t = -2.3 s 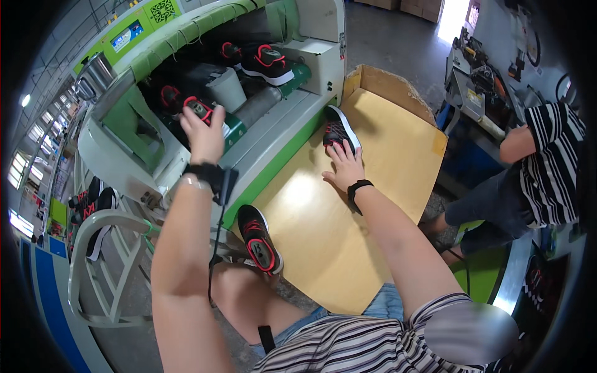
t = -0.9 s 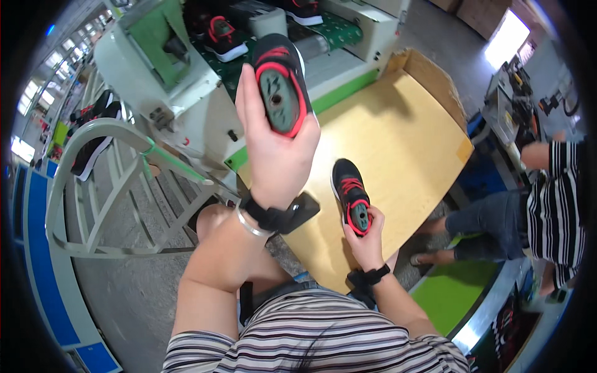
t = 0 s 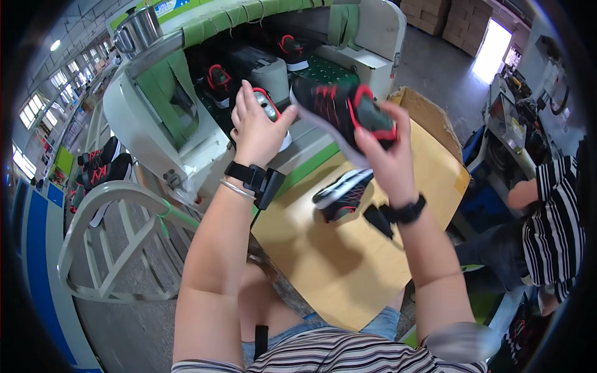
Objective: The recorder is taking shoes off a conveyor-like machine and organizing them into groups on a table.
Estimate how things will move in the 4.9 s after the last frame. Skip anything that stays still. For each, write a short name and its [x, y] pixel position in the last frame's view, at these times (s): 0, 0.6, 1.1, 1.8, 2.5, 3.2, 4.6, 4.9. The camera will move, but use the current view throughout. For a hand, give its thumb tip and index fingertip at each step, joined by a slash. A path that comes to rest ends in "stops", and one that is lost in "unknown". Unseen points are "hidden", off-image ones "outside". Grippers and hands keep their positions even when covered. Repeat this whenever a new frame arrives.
black sneaker with red trim: [266, 110] [241, 100] [218, 90] stops
black sneaker with red trim: [341, 116] [302, 59] stops
black sneaker with red trim: [342, 194] [342, 194] [349, 252] [298, 240] [305, 242] [305, 233] [305, 241] [305, 241]
black sneaker with red trim: hidden hidden hidden hidden hidden [396, 149] [416, 166] [412, 184]
left hand: [294, 111]/[243, 82] [282, 97]/[235, 74] [340, 249]/[335, 231] [300, 245]/[296, 227] [303, 244]/[299, 226] [293, 246]/[290, 228] [290, 251]/[287, 232] [288, 249]/[284, 230]
right hand: [359, 134]/[378, 105] [328, 134]/[335, 123] [372, 240]/[373, 231] [302, 254]/[302, 229] [311, 257]/[309, 230] [300, 258]/[300, 231] [402, 170]/[429, 170] [397, 189]/[408, 186]

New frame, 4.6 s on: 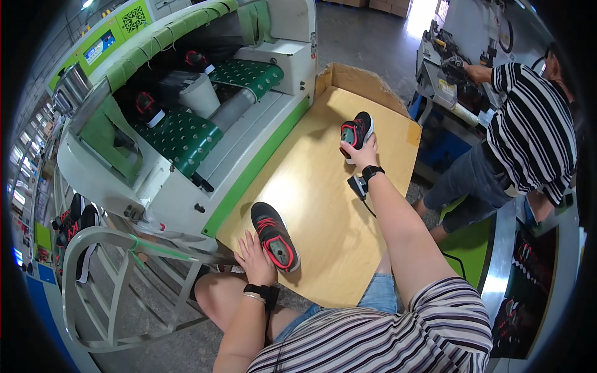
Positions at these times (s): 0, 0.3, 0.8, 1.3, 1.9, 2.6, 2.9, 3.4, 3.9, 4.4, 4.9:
black sneaker with red trim: [274, 237] [274, 237] [274, 237] [274, 238] [264, 97] [224, 65] stops
black sneaker with red trim: [356, 133] [355, 151] [324, 225] [202, 126] [156, 128] stops
black sneaker with red trim: hidden hidden hidden [288, 150] [288, 150] [302, 144] [281, 199] [266, 209] stops
left hand: [264, 251]/[255, 235] [261, 251]/[252, 234] [342, 247]/[328, 213] [218, 130]/[181, 104] [273, 238]/[242, 216] [289, 253]/[258, 225] [273, 242]/[246, 224] [282, 250]/[263, 224] [284, 248]/[265, 223] [287, 247]/[255, 223] [285, 248]/[255, 224]
right hand: [344, 142]/[372, 134] [343, 161]/[356, 155] [357, 242]/[357, 241] [282, 270]/[286, 228] [299, 116]/[299, 94] [288, 153]/[306, 127] [289, 219]/[294, 185] [275, 229]/[281, 202] stops

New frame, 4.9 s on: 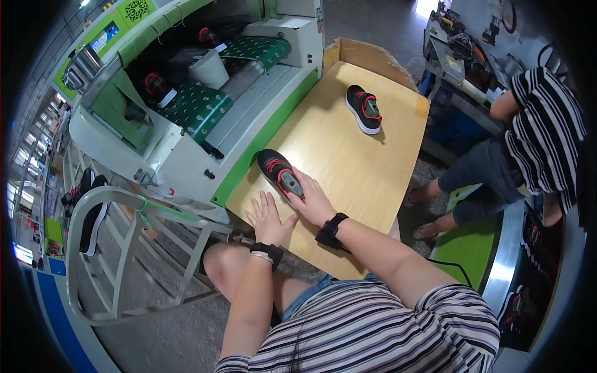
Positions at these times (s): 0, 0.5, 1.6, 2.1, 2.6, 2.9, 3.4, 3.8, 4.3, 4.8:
black sneaker with red trim: [281, 175] [285, 179] [281, 180] [284, 111] [264, 14] stops
black sneaker with red trim: [364, 109] [364, 107] [187, 87] [181, 86] stops
black sneaker with red trim: hidden hidden hidden [393, 88] [393, 88] [351, 83] [334, 195] [338, 200] [333, 202] [329, 201]
left hand: [297, 217]/[267, 193] [300, 217]/[272, 191] [221, 93]/[179, 81] [273, 182]/[239, 166] [300, 220]/[265, 196] unknown
right hand: [290, 195]/[297, 168] [367, 113]/[383, 105] [291, 210]/[301, 179] [313, 118]/[317, 104] [275, 69]/[277, 45] [344, 108]/[353, 88] [328, 224]/[326, 193] [323, 221]/[328, 194] stops

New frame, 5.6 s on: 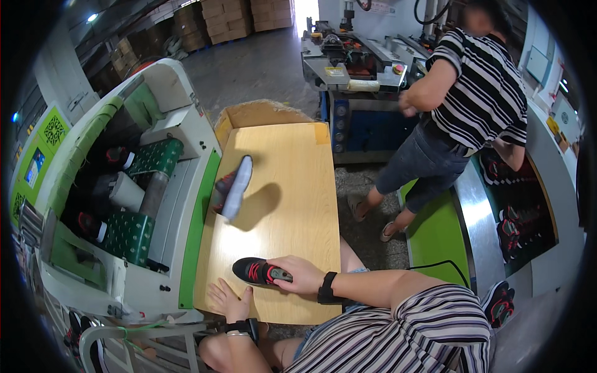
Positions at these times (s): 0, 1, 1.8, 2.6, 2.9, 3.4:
black sneaker with red trim: [232, 188] [232, 188] [274, 198] [237, 267] [229, 272] [216, 281]
right hand: [277, 282]/[270, 262] [258, 236]/[249, 224] [268, 210]/[286, 184] [293, 270]/[275, 247] unknown

